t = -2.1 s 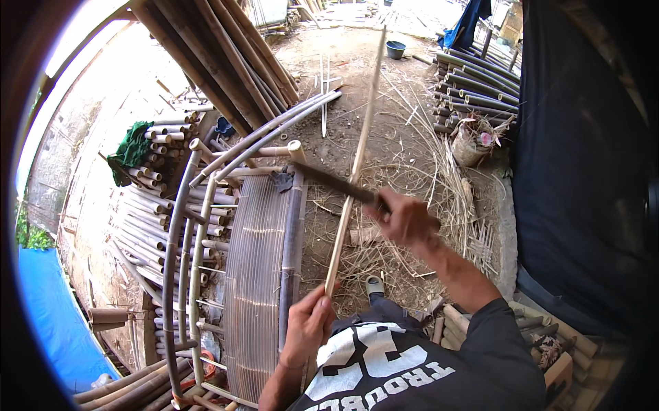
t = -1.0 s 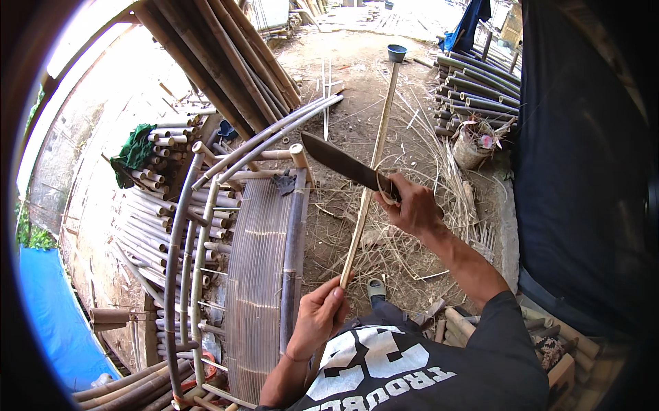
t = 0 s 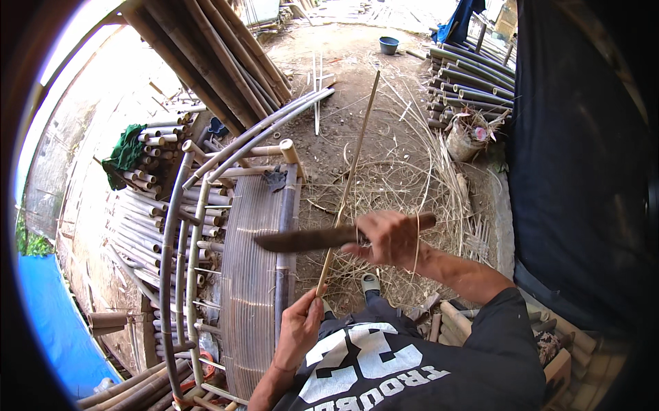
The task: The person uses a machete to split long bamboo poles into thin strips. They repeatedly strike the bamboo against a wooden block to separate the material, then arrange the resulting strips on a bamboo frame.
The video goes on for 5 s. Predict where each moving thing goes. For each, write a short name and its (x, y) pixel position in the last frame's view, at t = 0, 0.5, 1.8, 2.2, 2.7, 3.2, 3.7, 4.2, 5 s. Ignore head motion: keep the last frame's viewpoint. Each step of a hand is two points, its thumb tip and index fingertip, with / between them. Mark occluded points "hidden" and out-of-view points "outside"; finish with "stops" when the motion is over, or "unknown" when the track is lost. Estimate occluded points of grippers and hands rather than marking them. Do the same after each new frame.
machete with wooden handle: (340, 236) (412, 134) (329, 224) (334, 234) (340, 211) (335, 226) (331, 241) (341, 204) (367, 175)
thin bamboo strip: (338, 221) (362, 253) (329, 228) (327, 234) (336, 235) (348, 259) (319, 224) (328, 227) (335, 272)
left hand: (320, 301)/(325, 290) (316, 355)/(324, 347) (325, 279)/(331, 262) (325, 282)/(330, 266) (330, 292)/(337, 277) (310, 363)/(317, 350) (321, 265)/(326, 254) (329, 276)/(330, 261) (306, 367)/(313, 357)
right hand: (348, 249)/(368, 229) (426, 148)/(438, 156) (347, 252)/(363, 240) (351, 240)/(366, 232) (361, 218)/(378, 209) (452, 105)/(454, 129) (343, 254)/(362, 237) (356, 226)/(375, 221) (445, 128)/(452, 146)

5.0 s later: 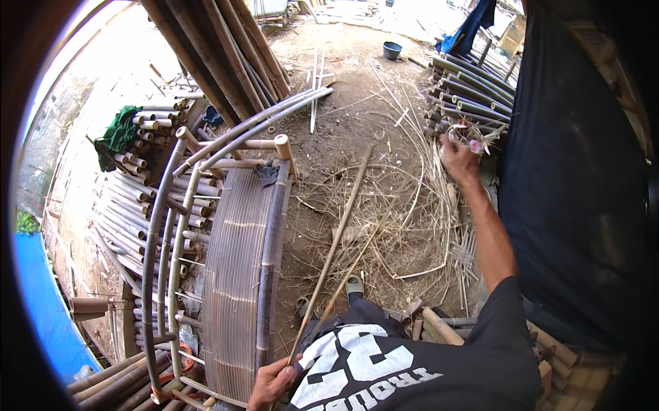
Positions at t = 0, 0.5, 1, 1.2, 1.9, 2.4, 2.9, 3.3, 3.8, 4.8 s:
machete with wooden handle: (365, 179) (382, 163) (345, 208) (340, 258) (353, 237) (376, 211) (431, 167) (359, 200) (289, 232) (211, 192)
thin bamboo strip: (324, 272) (344, 247) (322, 233) (325, 233) (340, 236) (357, 249) (371, 247) (256, 323) (169, 312) (182, 253)
left hand: (292, 368)/(299, 357) (310, 304)/(336, 303) (319, 283)/(323, 273) (323, 276)/(324, 264) (341, 292)/(340, 276) (354, 311)/(354, 295) (351, 329)/(358, 316) (263, 308)/(261, 302) (126, 350)/(128, 342) (148, 300)/(154, 299)
right hand: (444, 138)/(448, 157) (365, 173)/(367, 185) (360, 226)/(376, 221) (352, 270)/(369, 253) (369, 251)/(382, 242) (391, 226)/(401, 226) (424, 167)/(425, 171) (349, 211)/(354, 212) (280, 207)/(284, 218) (209, 197)/(215, 195)

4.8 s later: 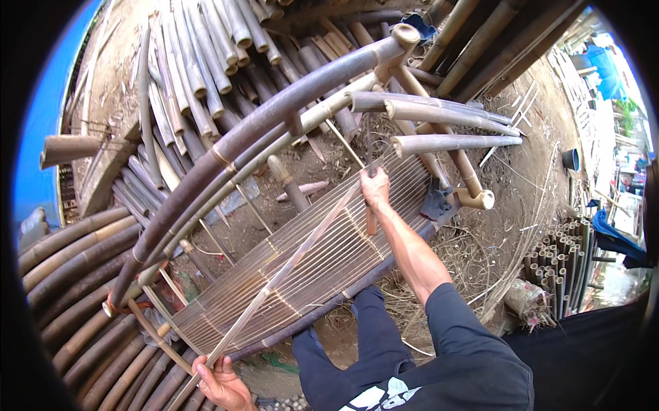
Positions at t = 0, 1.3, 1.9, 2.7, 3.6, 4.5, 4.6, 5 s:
machete with wooden handle: (371, 170) (391, 206) (391, 206) (391, 206) (391, 206) (360, 217) (343, 235) (344, 239)
thin bamboo strip: (278, 279) (278, 232) (284, 233) (256, 257) (282, 248) (274, 240) stops
left hand: (197, 367)/(201, 353) (183, 277)/(187, 274) (219, 267)/(224, 269) (194, 293)/(187, 296) (237, 273)/(224, 265) (266, 248)/(261, 249) (262, 249)/(256, 247) (230, 282)/(213, 273)
right hand: (362, 171)/(368, 172) (387, 151)/(381, 158) (332, 180)/(338, 159) (282, 230)/(282, 226) (292, 242)/(291, 224) (369, 251)/(379, 238) (359, 260)/(369, 247) (355, 263)/(362, 255)

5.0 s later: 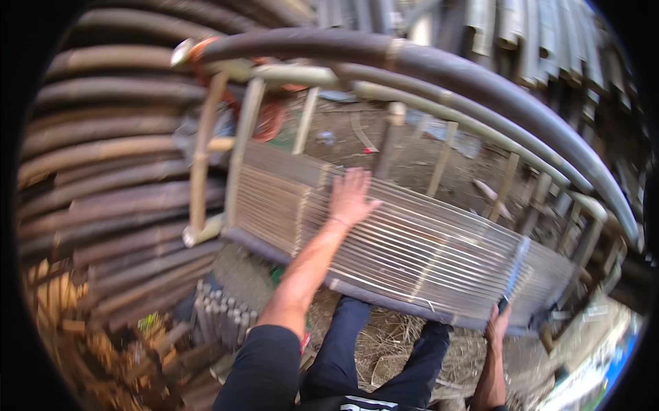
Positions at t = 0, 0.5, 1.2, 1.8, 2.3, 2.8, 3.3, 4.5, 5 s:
machete with wooden handle: (512, 281) (476, 374) outside outside (561, 377) (583, 352) hidden outside outside
long dark half-split bamboo pole: (591, 250) (591, 250) (587, 247) (602, 279) (599, 329) (561, 310) (598, 335) outside outside
left hand: (378, 201)/(365, 170) (384, 273)/(375, 257) (606, 197)/(593, 186) (628, 277)/(631, 274) unknown
right hand: (497, 304)/(503, 301) (446, 388)/(448, 389) outside (427, 402)/(422, 404) (552, 364)/(548, 357) (582, 334)/(578, 326) outside outside (315, 406)/(311, 404)

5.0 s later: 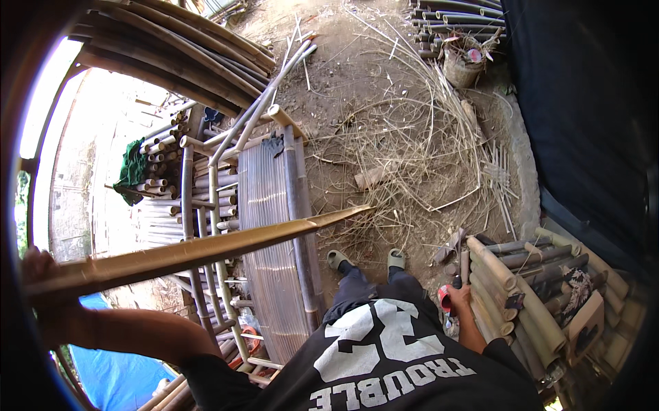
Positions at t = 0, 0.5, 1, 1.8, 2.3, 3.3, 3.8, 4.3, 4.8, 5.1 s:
machete with wooden handle: (463, 273) (453, 289) (431, 309) (368, 331) (373, 339) (363, 336) (376, 345) (378, 345) (356, 322) (352, 329)
long dark half-split bamboo pole: (207, 197) (202, 84) (213, 111) (337, 336) (377, 351) (357, 337) (362, 327) (363, 325) (359, 312) (353, 309)
right hand: (450, 287)/(454, 290) (441, 300)/(446, 301) (421, 311)/(420, 314) (369, 384)/(383, 363) (381, 388)/(393, 367) (375, 380)/(388, 366) (384, 382)/(394, 371) (381, 384)/(393, 372) (369, 368)/(386, 350) (366, 371)/(380, 354)

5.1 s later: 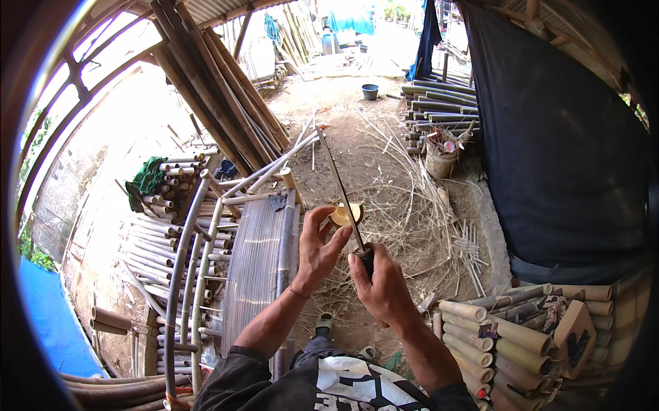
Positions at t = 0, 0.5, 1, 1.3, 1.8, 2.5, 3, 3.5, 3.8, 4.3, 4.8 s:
machete with wooden handle: (347, 206) (346, 199) (355, 198) (337, 138) (313, 83) (290, 57) (276, 103) (300, 110) (320, 103) (320, 158) (322, 182)
long dark half-split bamboo pole: (346, 214) (346, 205) (353, 194) (324, 143) (289, 103) (285, 87) (274, 101) (283, 95) (302, 92) (305, 81) (298, 114)
left hand: (350, 230)/(334, 208) (318, 202)/(296, 155) (371, 145)/(369, 120) (339, 52)/(352, 53) (317, 17)/(302, 24) (289, 2)/(300, 3) (282, 63)/(287, 64) (292, 42)/(298, 37) (312, 34)/(319, 31) (306, 50)/(308, 44) (306, 99)/(305, 103)
right hand: (352, 259)/(362, 254) (355, 245)/(368, 242) (350, 227)/(362, 229) (341, 166)/(355, 172) (310, 107)/(324, 109) (289, 68)/(308, 77) (278, 102)/(293, 106) (303, 123)/(313, 126) (323, 116)/(334, 118) (320, 167)/(327, 170) (316, 181)/(322, 187)

